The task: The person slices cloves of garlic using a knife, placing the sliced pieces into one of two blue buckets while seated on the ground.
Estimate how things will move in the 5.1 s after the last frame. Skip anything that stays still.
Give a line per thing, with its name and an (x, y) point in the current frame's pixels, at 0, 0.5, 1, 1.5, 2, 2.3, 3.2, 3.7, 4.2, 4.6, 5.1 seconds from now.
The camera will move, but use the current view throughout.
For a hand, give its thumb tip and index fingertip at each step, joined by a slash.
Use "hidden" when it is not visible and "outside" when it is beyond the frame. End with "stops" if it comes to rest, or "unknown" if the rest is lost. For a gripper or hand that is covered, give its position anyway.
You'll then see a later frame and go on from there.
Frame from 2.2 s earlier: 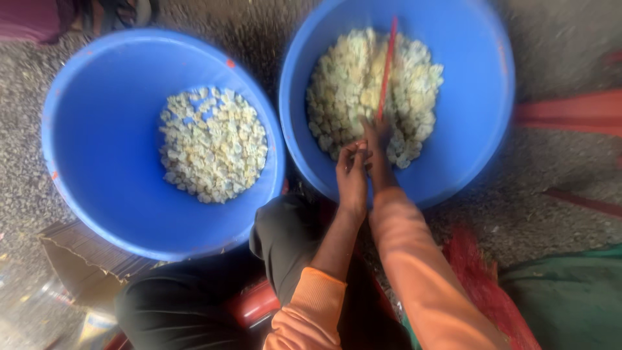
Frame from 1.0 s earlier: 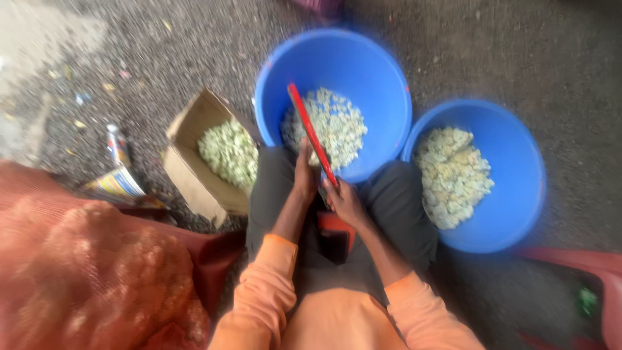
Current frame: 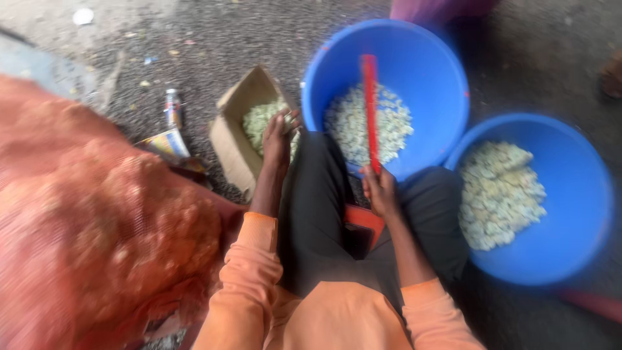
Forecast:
long red-bladed knife: (372, 124) (360, 125) (400, 115) (432, 161) (451, 189) (558, 212) (366, 127) (405, 116) (366, 128) (361, 132) (399, 113)
pale cauliflower floret: (290, 120) (365, 138) hidden hidden hidden hidden hidden hidden hidden hidden hidden
pale cauliflower floret: hidden hidden hidden hidden hidden (482, 211) (364, 139) (377, 147) (367, 141) (374, 148) (287, 119)
left hand: (280, 118)/(287, 112) (374, 134)/(378, 136) (356, 125)/(355, 123) (471, 194)/(465, 197) (468, 194)/(466, 195) (481, 194)/(479, 196) (375, 134)/(375, 134) (371, 133)/(381, 138) (344, 121)/(370, 132) (381, 134)/(380, 141) (279, 110)/(285, 109)
right hand: (370, 166)/(362, 173) (369, 167)/(375, 176) (390, 161)/(382, 166) (457, 205)/(463, 212) (430, 209)/(439, 210) (490, 214)/(498, 209) (369, 168)/(372, 177) (382, 156)/(383, 152) (372, 169)/(377, 174) (368, 172)/(373, 177) (379, 161)/(378, 167)

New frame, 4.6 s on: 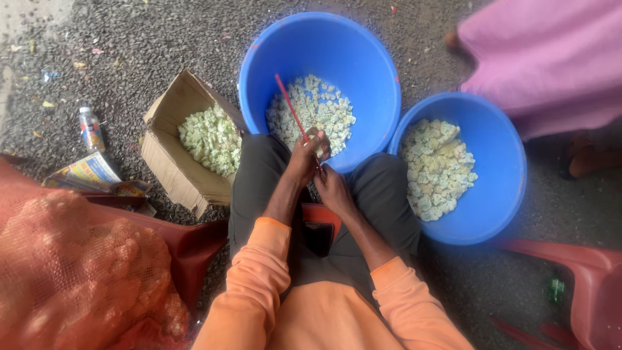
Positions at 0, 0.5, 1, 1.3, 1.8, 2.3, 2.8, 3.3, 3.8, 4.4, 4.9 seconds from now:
long red-bladed knife: (301, 130) (335, 108) (339, 111) (336, 110) (335, 112) (310, 115) (348, 103) (428, 177) (435, 170) (387, 123) (316, 134)
pale cauliflower floret: (317, 147) (217, 130) (187, 140) (164, 138) (311, 127) (314, 131) hidden hidden hidden hidden hidden
pale cauliflower floret: hidden hidden hidden hidden hidden hidden hidden hidden (413, 193) (373, 141) (333, 156)
left hand: (321, 131)/(321, 138) (205, 122)/(212, 119) (193, 134)/(190, 136) (169, 120)/(158, 133) (290, 103)/(310, 105) (322, 123)/(325, 122) (296, 113)/(291, 109) (421, 170)/(410, 173) (425, 169)/(418, 173) (370, 126)/(378, 130) (330, 138)/(331, 144)
right hand: (315, 171)/(321, 174) (324, 160)/(324, 165) (327, 162)/(326, 163) (326, 161)/(326, 163) (335, 155)/(331, 160) (318, 159)/(325, 166) (346, 161)/(347, 151) (414, 193)/(417, 199) (407, 193)/(417, 192) (391, 174)/(385, 173) (326, 179)/(328, 174)

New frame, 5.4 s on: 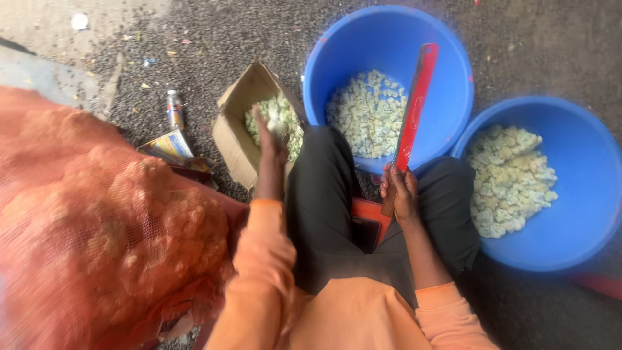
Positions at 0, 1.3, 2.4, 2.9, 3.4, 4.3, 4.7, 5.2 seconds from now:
long red-bladed knife: (410, 121) (376, 114) (357, 123) (491, 146) (478, 139) (450, 122) (352, 131) (366, 121)
pale cauliflower floret: (277, 127) (364, 134) (361, 139) hidden hidden hidden hidden hidden
pale cauliflower floret: hidden hidden hidden hidden hidden (413, 147) (363, 147) (372, 135)
left hand: (260, 116)/(270, 117) (366, 128)/(369, 120) (368, 133)/(372, 133) (418, 150)/(403, 134) (471, 187)/(465, 185) (409, 143)/(413, 139) (348, 127)/(369, 142) (370, 138)/(372, 124)
right hand: (395, 168)/(387, 170) (371, 156)/(371, 166) (363, 162)/(368, 166) (466, 183)/(463, 183) (432, 207)/(439, 205) (440, 173)/(439, 176) (372, 173)/(380, 178) (365, 166)/(362, 178)

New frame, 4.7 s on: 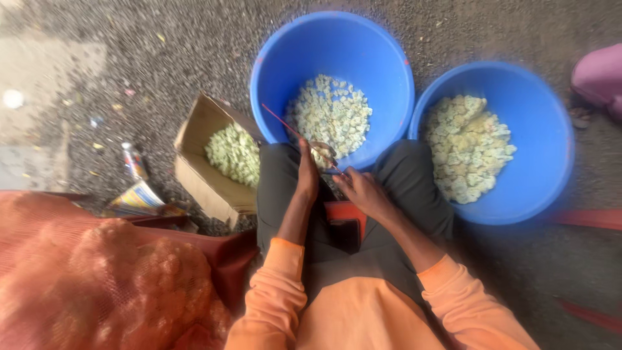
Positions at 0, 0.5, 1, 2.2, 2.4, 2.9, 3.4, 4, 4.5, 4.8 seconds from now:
long red-bladed knife: (306, 144) (318, 130) (340, 110) (318, 113) (317, 115) (345, 96) (331, 100) (319, 107) (333, 105) (415, 100)
pale cauliflower floret: (322, 156) (325, 144) hidden (319, 128) (319, 130) (328, 131) (327, 123) (322, 124) (315, 128) hidden
left hand: (302, 141)/(327, 149) (324, 146)/(322, 132) (214, 162)/(216, 166) (322, 120)/(330, 120) (329, 124)/(333, 121) (336, 130)/(334, 119) (321, 123)/(325, 113) (330, 124)/(328, 116) (306, 122)/(313, 118) (321, 111)/(315, 101)
right hand: (336, 179)/(346, 181) (329, 173)/(330, 184) (347, 156)/(342, 166) (336, 151)/(344, 157) (337, 150)/(344, 160) (336, 142)/(337, 143) (336, 142)/(340, 150) (328, 146)/(338, 153) (331, 143)/(331, 153) (406, 150)/(400, 145)

